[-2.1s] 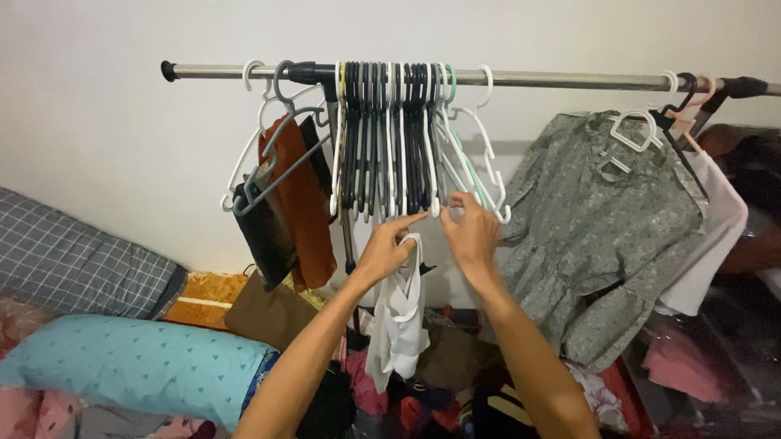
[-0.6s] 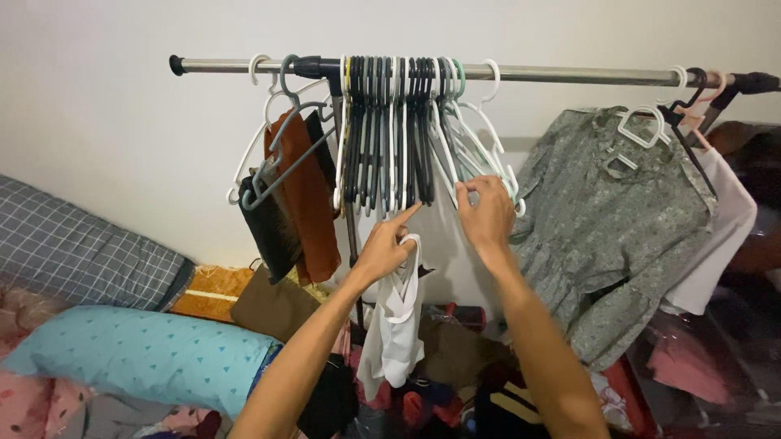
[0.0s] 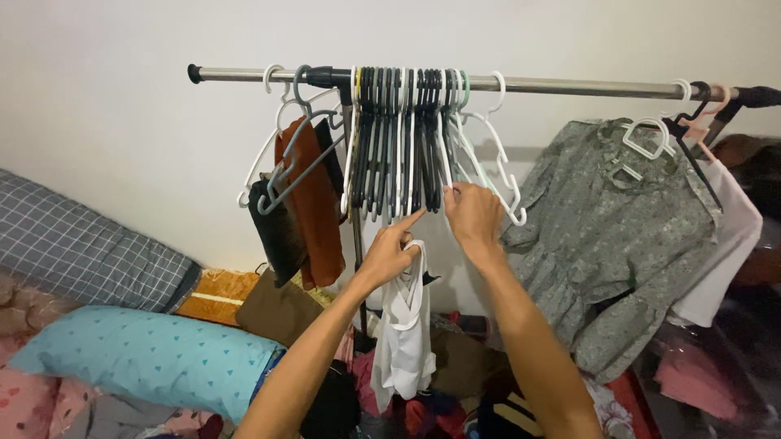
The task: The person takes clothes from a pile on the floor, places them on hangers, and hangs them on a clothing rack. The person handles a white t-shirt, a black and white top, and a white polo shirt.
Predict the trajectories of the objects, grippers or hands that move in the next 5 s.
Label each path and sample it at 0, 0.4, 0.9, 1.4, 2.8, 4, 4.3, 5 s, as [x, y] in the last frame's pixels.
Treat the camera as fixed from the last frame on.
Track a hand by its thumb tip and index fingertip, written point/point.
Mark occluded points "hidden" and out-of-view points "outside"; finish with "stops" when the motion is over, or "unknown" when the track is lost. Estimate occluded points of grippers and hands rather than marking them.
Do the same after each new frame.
white t-shirt: [403, 327] [396, 324] [398, 322] [404, 326] [436, 365] outside outside outside
black plastic hanger: [451, 152] [448, 148] [447, 147] [449, 142] [479, 234] [455, 353] [393, 380] [345, 362]
left hand: [414, 250]/[424, 213] [411, 249]/[421, 213] [412, 247]/[423, 212] [414, 248]/[425, 210] [430, 293]/[435, 271] [372, 401]/[382, 372] [353, 413]/[363, 387] [323, 374]/[332, 334]
right hand: [444, 189]/[451, 192] [453, 177]/[452, 185] [447, 192]/[457, 199] [453, 179]/[460, 188] [486, 291]/[492, 302] outside outside [403, 424]/[420, 432]

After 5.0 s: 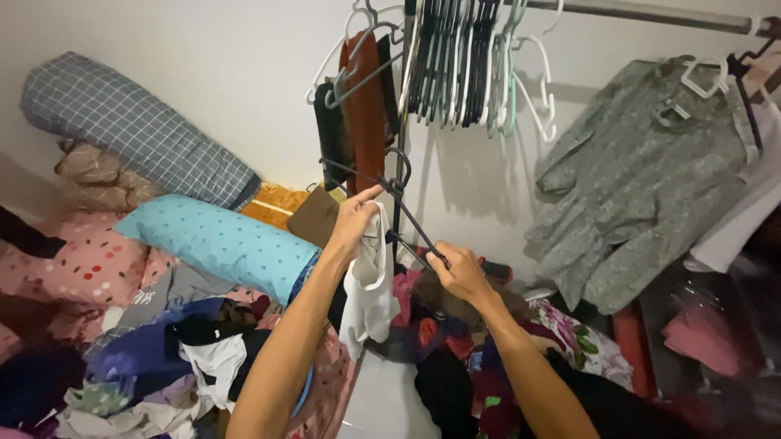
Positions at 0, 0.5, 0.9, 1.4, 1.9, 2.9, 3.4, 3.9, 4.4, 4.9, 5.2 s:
white t-shirt: [369, 283] [375, 280] [365, 299] [302, 297] [306, 280] [324, 255] [327, 257] [333, 259] [350, 251] [348, 251] [349, 259]
black plastic hanger: [390, 207] [385, 201] [370, 209] [365, 217] [354, 227] [359, 186] [370, 179] [356, 177] [356, 174] [340, 185] [337, 187]
left hand: [375, 207]/[384, 183] [382, 213]/[392, 187] [348, 218]/[356, 198] [279, 211]/[276, 209] [308, 210]/[306, 208] [312, 185]/[310, 182] [330, 182]/[327, 178] [310, 182]/[307, 178] [305, 185]/[303, 183] [321, 194]/[312, 191] [315, 191]/[306, 199]
right hand: [429, 257]/[440, 265] [401, 223]/[409, 224] [388, 205]/[384, 211] [391, 211]/[383, 219] [368, 221]/[373, 232] [406, 194]/[411, 183] [383, 211]/[384, 210] [386, 223]/[391, 216] [422, 193]/[427, 167] [427, 194]/[416, 174] [417, 194]/[417, 190]

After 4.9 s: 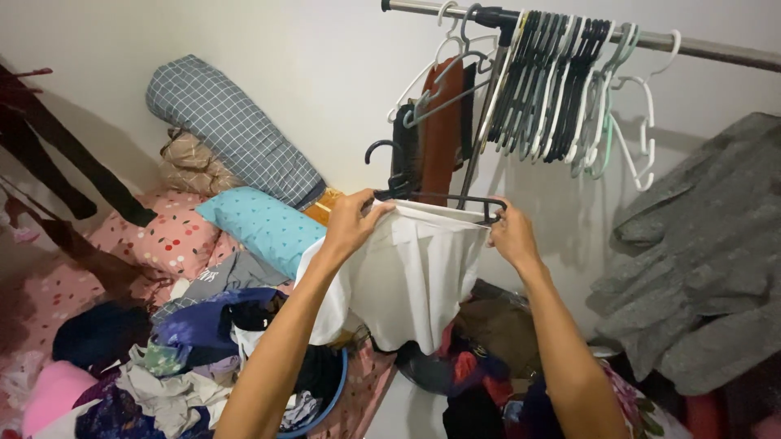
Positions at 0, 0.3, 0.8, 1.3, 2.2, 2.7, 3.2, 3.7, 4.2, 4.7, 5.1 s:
white t-shirt: [405, 266] [404, 274] [407, 279] [396, 279] [389, 298] [409, 276] [396, 265] [394, 281] [424, 295] [443, 311] [456, 325]
black plastic hanger: [409, 199] [405, 201] [405, 211] [407, 217] [412, 220] [449, 214] [460, 214] [457, 210] [445, 217] [474, 247] [479, 259]
left hand: [390, 205]/[382, 201] [384, 201]/[374, 208] [390, 211]/[377, 215] [392, 221]/[380, 224] [389, 230]/[385, 212] [341, 222]/[340, 221] [313, 197]/[319, 195] [306, 208]/[314, 203] [390, 223]/[393, 218] [416, 250]/[431, 244] [438, 258]/[434, 251]
right hand: [495, 222]/[488, 200] [485, 221]/[486, 217] [503, 219]/[500, 213] [471, 220]/[473, 216] [427, 232]/[428, 231] [464, 226]/[462, 224] [472, 226]/[473, 221] [472, 218]/[470, 215] [471, 226]/[464, 221] [496, 262]/[493, 256] [500, 273]/[499, 267]

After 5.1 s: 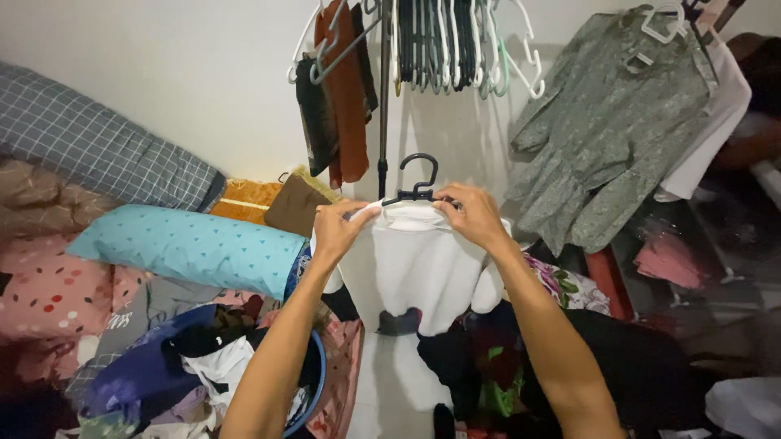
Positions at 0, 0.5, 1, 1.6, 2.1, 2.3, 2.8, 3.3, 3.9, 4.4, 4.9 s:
white t-shirt: [412, 262] [407, 268] [417, 262] [422, 266] [440, 266] [459, 260] [524, 218] [578, 189] [590, 183] [610, 164] [628, 150]
black plastic hanger: [414, 198] [413, 187] [426, 191] [432, 190] [474, 187] [493, 181] [555, 138] [613, 122] [639, 101] [658, 76] [686, 44]
left hand: [378, 209]/[372, 204] [371, 199]/[371, 196] [381, 203]/[384, 200] [387, 198]/[389, 197] [406, 199]/[409, 196] [426, 187]/[425, 187] [486, 150]/[484, 146] [548, 135]/[546, 135] [568, 118]/[564, 104] [615, 109]/[620, 83] [639, 60]/[647, 32]
right hand: [436, 204]/[433, 199] [466, 204]/[463, 198] [461, 195]/[455, 193] [468, 205]/[473, 204] [509, 202]/[506, 201] [536, 197]/[528, 197] [602, 164]/[602, 164] [655, 150]/[656, 151] [679, 143]/[683, 146] [690, 123]/[693, 128] [704, 92]/[709, 99]

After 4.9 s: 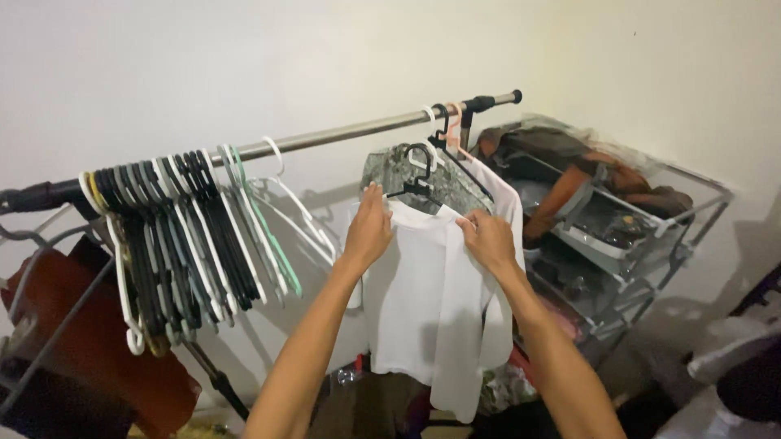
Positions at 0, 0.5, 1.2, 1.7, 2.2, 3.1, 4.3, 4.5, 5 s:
white t-shirt: [427, 302] [424, 266] [422, 258] [423, 253] [414, 255] [408, 255] stops
black plastic hanger: [417, 191] [416, 154] [413, 151] [413, 149] [403, 149] [395, 151] stops
left hand: [388, 215]/[380, 188] [385, 168]/[376, 136] [379, 166]/[370, 119] [384, 165]/[371, 115] [383, 165]/[370, 114] [387, 185]/[363, 143] [294, 360]/[276, 320] [252, 421]/[231, 381] outside
right hand: [459, 221]/[467, 223] [452, 183]/[459, 187] [442, 175]/[443, 178] [426, 161]/[433, 141] [418, 157]/[415, 133] [417, 187]/[412, 166] [336, 300]/[323, 277] [306, 342]/[297, 319] outside

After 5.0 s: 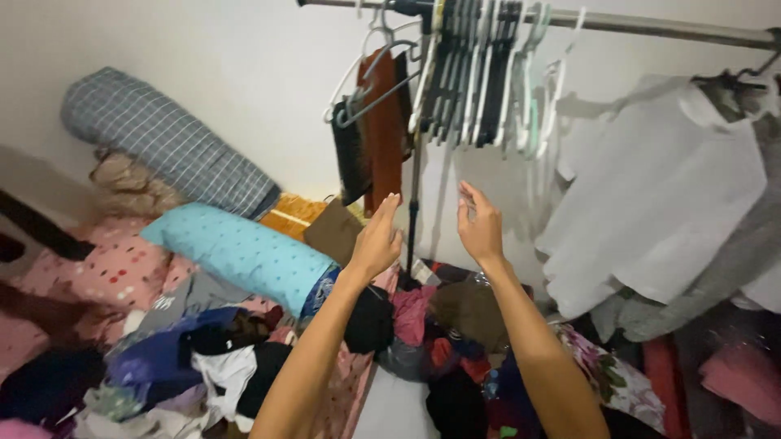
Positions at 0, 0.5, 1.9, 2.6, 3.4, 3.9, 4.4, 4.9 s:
black and white top: [232, 376] [232, 376] [232, 376] [232, 376] [232, 376] [220, 354] [165, 342] [125, 375]
left hand: [400, 233]/[399, 196] [306, 250]/[293, 220] [157, 362]/[120, 345] [121, 379]/[95, 365] [113, 361]/[91, 354] [118, 367]/[103, 360] [97, 354]/[83, 340] [97, 346]/[89, 331]
right hand: [462, 201]/[462, 182] [359, 215]/[354, 200] [204, 295]/[188, 286] [183, 310]/[172, 304] [192, 331]/[181, 319] [193, 336]/[185, 331] [140, 306]/[121, 308] [133, 300]/[98, 299]

